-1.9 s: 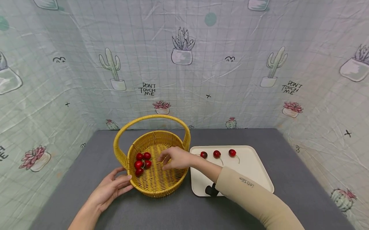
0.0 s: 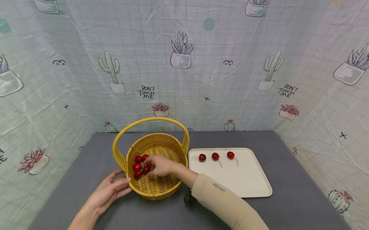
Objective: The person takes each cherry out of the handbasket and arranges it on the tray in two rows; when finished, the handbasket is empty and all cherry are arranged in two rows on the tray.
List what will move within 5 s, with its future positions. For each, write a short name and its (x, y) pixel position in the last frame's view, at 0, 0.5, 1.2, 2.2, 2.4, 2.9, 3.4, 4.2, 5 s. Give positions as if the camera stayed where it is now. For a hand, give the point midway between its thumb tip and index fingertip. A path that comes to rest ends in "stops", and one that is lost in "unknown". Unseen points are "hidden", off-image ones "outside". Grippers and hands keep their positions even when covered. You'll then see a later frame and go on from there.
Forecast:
red cherry: (147, 168) (146, 173) (152, 169) (163, 165) (167, 165) (175, 165) (184, 164) (203, 161) (226, 154)
right hand: (144, 171) (144, 176) (148, 172) (160, 167) (164, 167) (173, 168) (182, 168) (201, 164) (225, 157)

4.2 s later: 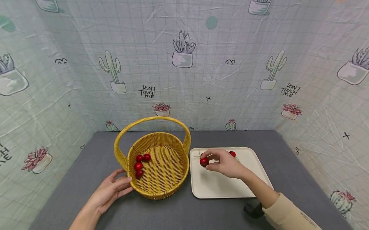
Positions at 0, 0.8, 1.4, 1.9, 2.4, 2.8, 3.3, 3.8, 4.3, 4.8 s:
red cherry: (204, 162) (227, 154) (243, 156) stops
right hand: (202, 164) (226, 157) (241, 157) (245, 159) (245, 158) (244, 157) (244, 156) (244, 153) (225, 152) (204, 163)

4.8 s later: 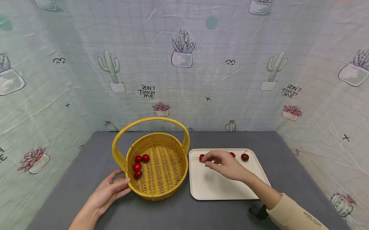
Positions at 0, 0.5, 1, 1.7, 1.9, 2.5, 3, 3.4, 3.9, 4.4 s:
right hand: (203, 164) (188, 166) (178, 169) (165, 168) (163, 166) (155, 160) (149, 159) (145, 159) (142, 162) (143, 164)

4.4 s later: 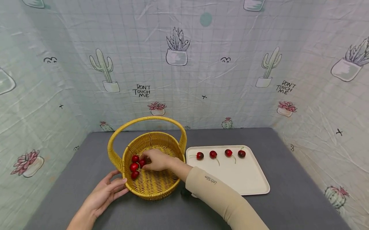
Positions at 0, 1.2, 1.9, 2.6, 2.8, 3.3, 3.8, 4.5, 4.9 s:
red cherry: (142, 163) (147, 165) (156, 166) (177, 164) (183, 163) (194, 164) (204, 165) (205, 172) (204, 174)
right hand: (139, 164) (144, 167) (153, 169) (174, 167) (180, 166) (192, 167) (202, 167) (203, 175) (202, 177)

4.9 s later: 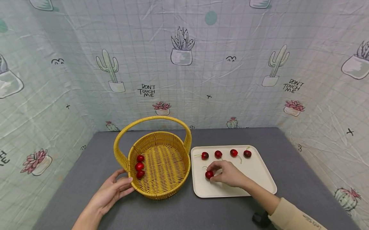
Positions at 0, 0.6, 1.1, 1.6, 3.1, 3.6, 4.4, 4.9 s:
red cherry: (140, 174) (140, 174) (140, 174) (140, 174) (140, 174) (140, 174) (141, 181) (143, 184)
right hand: (207, 177) (206, 178) (210, 173) (199, 166) (151, 176) (141, 178) (139, 182) (141, 187)

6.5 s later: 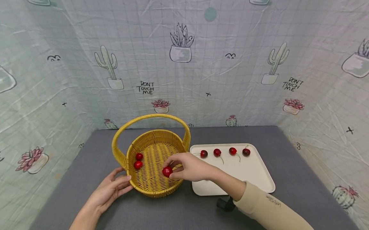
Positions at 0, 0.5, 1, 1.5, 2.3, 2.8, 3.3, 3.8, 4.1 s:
red cherry: (167, 171) (184, 166) (200, 165) (217, 168) (224, 173) (223, 174) stops
right hand: (165, 174) (182, 169) (198, 168) (216, 171) (222, 176) (221, 177) (220, 176) (221, 174) (220, 166)

